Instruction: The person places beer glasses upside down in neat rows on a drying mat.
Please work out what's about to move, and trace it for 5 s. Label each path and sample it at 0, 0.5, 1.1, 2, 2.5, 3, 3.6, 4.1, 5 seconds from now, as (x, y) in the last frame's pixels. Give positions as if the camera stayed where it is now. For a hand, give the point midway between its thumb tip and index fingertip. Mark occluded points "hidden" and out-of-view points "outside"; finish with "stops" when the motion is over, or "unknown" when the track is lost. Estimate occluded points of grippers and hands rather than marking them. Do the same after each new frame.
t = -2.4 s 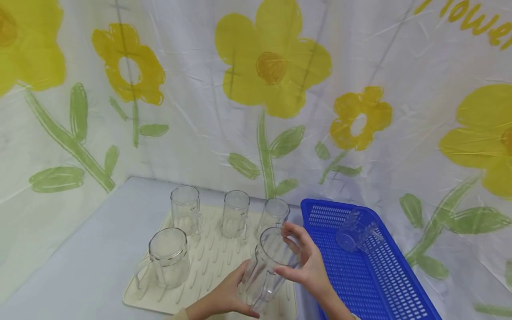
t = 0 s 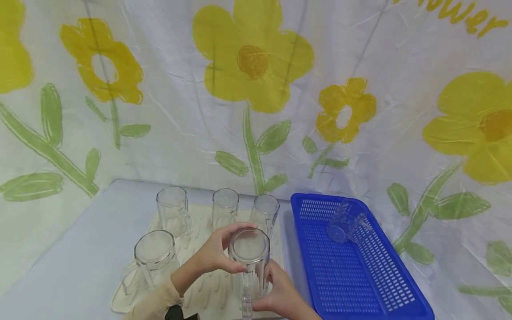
clear beer glass with handle: (250, 265) (247, 266) (221, 260) (217, 269) stops
left hand: (250, 246) (246, 247) (221, 244) (215, 255) stops
right hand: (244, 280) (241, 287) (250, 285) (272, 258) (317, 217) (360, 187) (362, 193) (350, 206) (350, 208)

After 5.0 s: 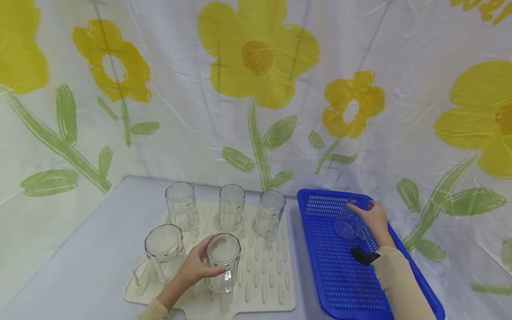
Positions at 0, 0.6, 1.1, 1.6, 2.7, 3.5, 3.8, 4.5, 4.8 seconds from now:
clear beer glass with handle: (352, 219) (352, 220) (352, 221) (352, 213) (316, 240) (289, 278) (291, 279) (285, 290) (285, 293)
left hand: (220, 252) (220, 252) (221, 253) (220, 253) (219, 254) (220, 251) (213, 245) (263, 302) (268, 303)
right hand: (358, 204) (358, 207) (360, 207) (360, 201) (319, 227) (285, 268) (286, 268) (283, 277) (285, 279)

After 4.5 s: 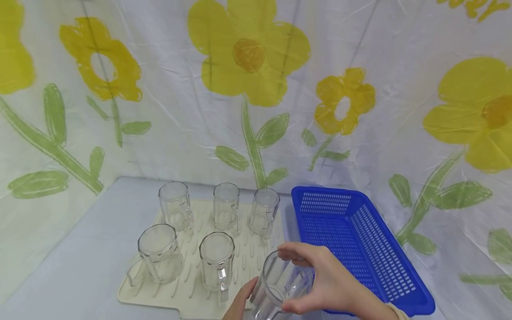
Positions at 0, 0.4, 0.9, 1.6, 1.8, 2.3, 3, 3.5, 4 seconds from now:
clear beer glass with handle: (278, 286) (279, 288) (276, 290) (271, 276) (265, 275) (272, 274) (269, 267) stops
left hand: (258, 299) (263, 300) (255, 298) (239, 264) (249, 261) (274, 264) (272, 254) stops
right hand: (277, 273) (278, 275) (289, 276) (290, 286) (279, 291) (261, 288) (260, 277) stops

